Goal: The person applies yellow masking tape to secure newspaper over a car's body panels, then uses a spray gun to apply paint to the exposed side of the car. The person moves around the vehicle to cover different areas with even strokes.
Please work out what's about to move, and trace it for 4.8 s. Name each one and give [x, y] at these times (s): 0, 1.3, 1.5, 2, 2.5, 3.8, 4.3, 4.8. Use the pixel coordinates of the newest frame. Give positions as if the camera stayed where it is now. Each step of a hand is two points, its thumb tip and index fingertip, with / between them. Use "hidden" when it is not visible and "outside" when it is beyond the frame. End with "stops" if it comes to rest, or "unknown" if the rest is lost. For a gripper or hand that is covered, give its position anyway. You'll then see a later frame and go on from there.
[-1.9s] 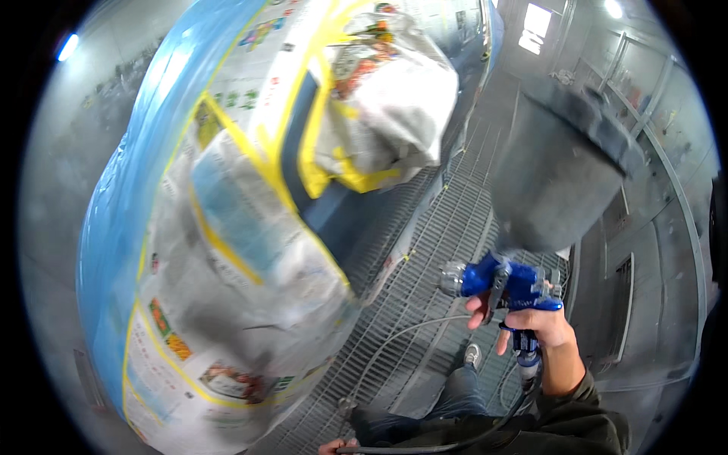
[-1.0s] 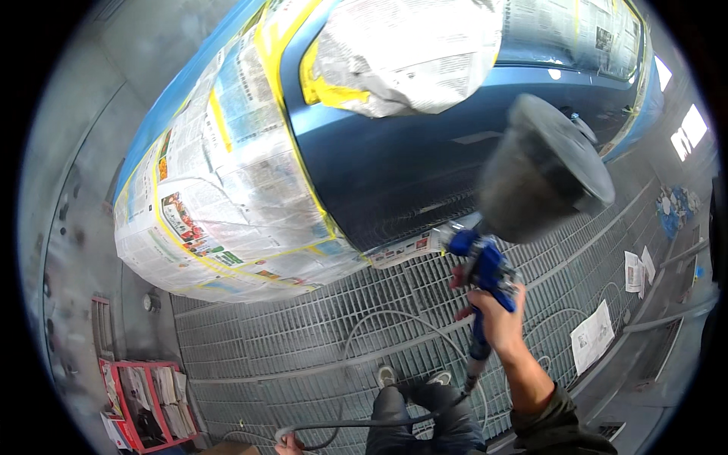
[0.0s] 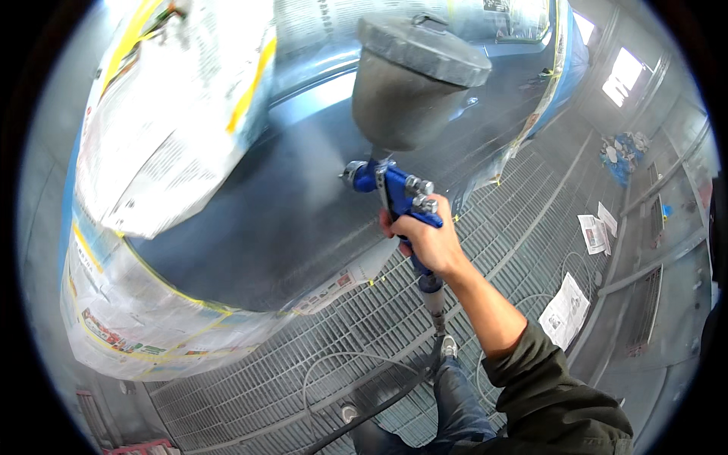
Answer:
blue spray gun with gray paint cup: [387, 173] [511, 120] [492, 130] [408, 193] [272, 290] [495, 150] [520, 137] [458, 179]
gray air hose: [381, 407] [455, 317] [441, 333] [387, 376] [337, 415] [434, 323] [439, 293] [406, 328]
left hand: outside/[301, 452] [399, 407]/[399, 415] [381, 419]/[382, 429] [337, 449]/outside outside [375, 408]/[370, 412] [395, 386]/[392, 391] [363, 397]/[360, 402]
right hand: [396, 224]/[390, 220] [510, 150]/[508, 148] [493, 164]/[491, 161] [415, 236]/[401, 203] [292, 328]/[272, 285] [492, 182]/[489, 181] [511, 159]/[510, 156] [460, 209]/[459, 206]

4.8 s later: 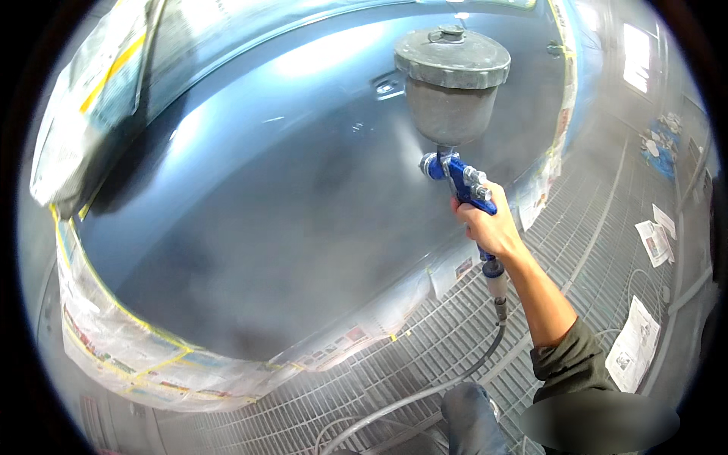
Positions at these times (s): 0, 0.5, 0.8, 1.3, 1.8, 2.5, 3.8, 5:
blue spray gun with gray paint cup: [449, 163] [259, 288] [183, 346] [226, 337] [396, 236] [531, 158] [227, 351] [434, 239]
gray air hose: [409, 399] [322, 441] [298, 454] [313, 447] [388, 407] [448, 345] [322, 446] [417, 384]
left hand: outside outside outside outside outside [405, 439]/[392, 448] outside outside
right hand: [462, 211]/[460, 207] [284, 335]/[266, 292] [210, 378]/[190, 340] [249, 367]/[230, 334] [410, 283]/[406, 278] [524, 184]/[523, 181] [256, 374]/[234, 345] [440, 267]/[439, 264]

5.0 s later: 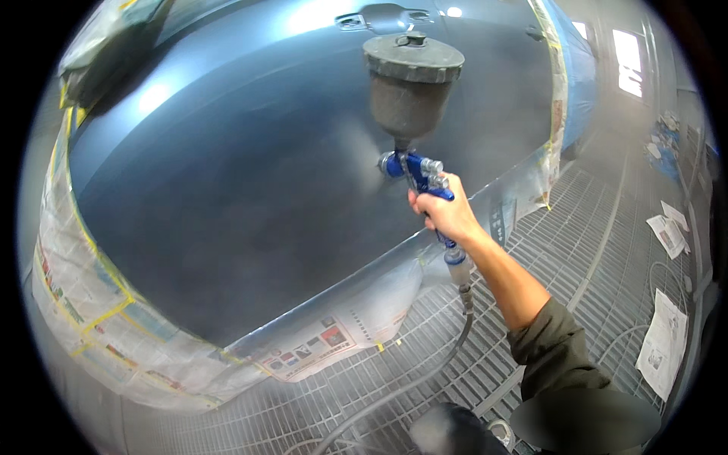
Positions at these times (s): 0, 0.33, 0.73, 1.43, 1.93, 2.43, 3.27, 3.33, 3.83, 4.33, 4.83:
blue spray gun with gray paint cup: [407, 160] [485, 125] [489, 145] [278, 244] [152, 324] [248, 284] [476, 159] [488, 155] [474, 175] [338, 244] [199, 325]
gray air hose: [400, 390] [426, 356] [437, 364] [313, 447] outside [309, 454] [432, 366] [440, 361] [441, 369] [349, 428] outside
right hand: [418, 198]/[417, 196] [484, 156]/[484, 154] [489, 172]/[487, 166] [294, 285]/[288, 265] [179, 351]/[161, 317] [267, 316]/[266, 310] [479, 191]/[475, 188] [486, 183]/[485, 182] [478, 205]/[476, 201] [351, 280]/[342, 245] [221, 350]/[206, 316]

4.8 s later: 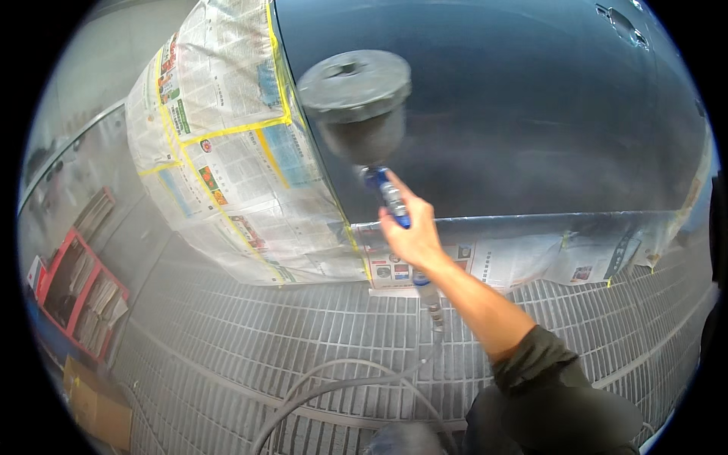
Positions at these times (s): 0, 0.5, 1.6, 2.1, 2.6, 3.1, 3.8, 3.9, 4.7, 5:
blue spray gun with gray paint cup: [375, 176] [427, 199] [658, 211] [609, 219] [490, 230] [395, 261] [544, 257] [549, 257] [638, 237] [654, 239]
gray air hose: [347, 383] [377, 389] [571, 326] [536, 358] [413, 393] [373, 400] [483, 373] [489, 372] [581, 341] [562, 328]
left hand: outside outside [501, 423]/[490, 424] [464, 432]/[444, 440] outside outside [434, 435]/[411, 445] [441, 433]/[418, 443] [541, 398]/[527, 403] [508, 389]/[500, 390]
right hand: [386, 215]/[388, 172] [436, 235]/[433, 198] [648, 227]/[648, 223] [601, 248]/[600, 245] [481, 265]/[480, 240] [396, 288]/[390, 268] [533, 282]/[533, 276] [539, 282]/[538, 275] [628, 256]/[626, 256] [644, 253]/[646, 242]

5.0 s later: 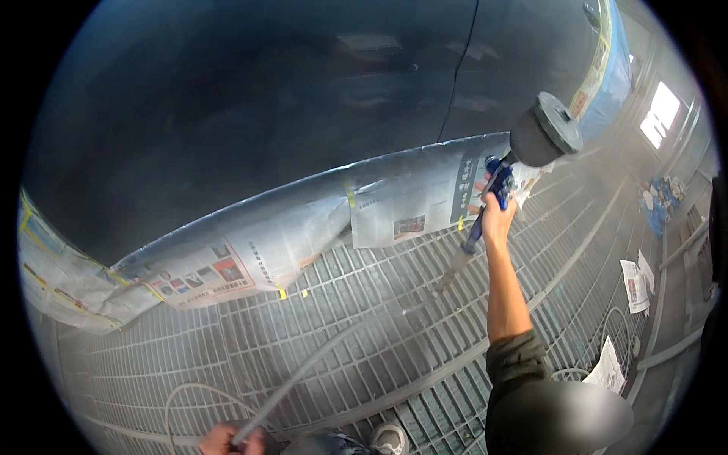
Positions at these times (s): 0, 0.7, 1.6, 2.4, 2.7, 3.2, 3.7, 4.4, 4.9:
blue spray gun with gray paint cup: [506, 171] [270, 315] [98, 338] hidden hidden [661, 111] [590, 142] [497, 174] [535, 160]
gray air hose: [336, 341] hidden hidden outside outside [615, 356] [534, 282] [479, 306] [527, 251]
left hand: [254, 438]/[243, 439] [148, 441]/[143, 431] unknown
right hand: [488, 193]/[492, 177] [264, 349]/[260, 322] [88, 379]/[102, 356] unknown

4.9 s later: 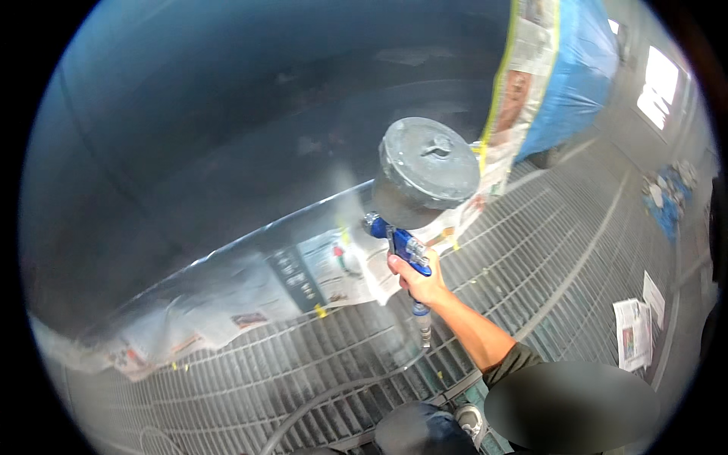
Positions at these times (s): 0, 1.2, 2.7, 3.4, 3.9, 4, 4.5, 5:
blue spray gun with gray paint cup: [399, 233] [465, 186] [429, 176] [543, 125] [448, 144] [401, 151] [189, 228] [313, 142]
gray air hose: [341, 389] [377, 369] [352, 389] [431, 330] [330, 387] [304, 399] [242, 427] [294, 392]
left hand: outside [297, 453]/outside outside [343, 444]/outside outside outside outside outside
right hand: [392, 259]/[395, 236] [458, 215]/[459, 223] [426, 210]/[430, 218] [535, 149]/[537, 149] [435, 177]/[441, 185] [393, 193]/[400, 202] [207, 278]/[204, 231] [314, 196]/[320, 196]

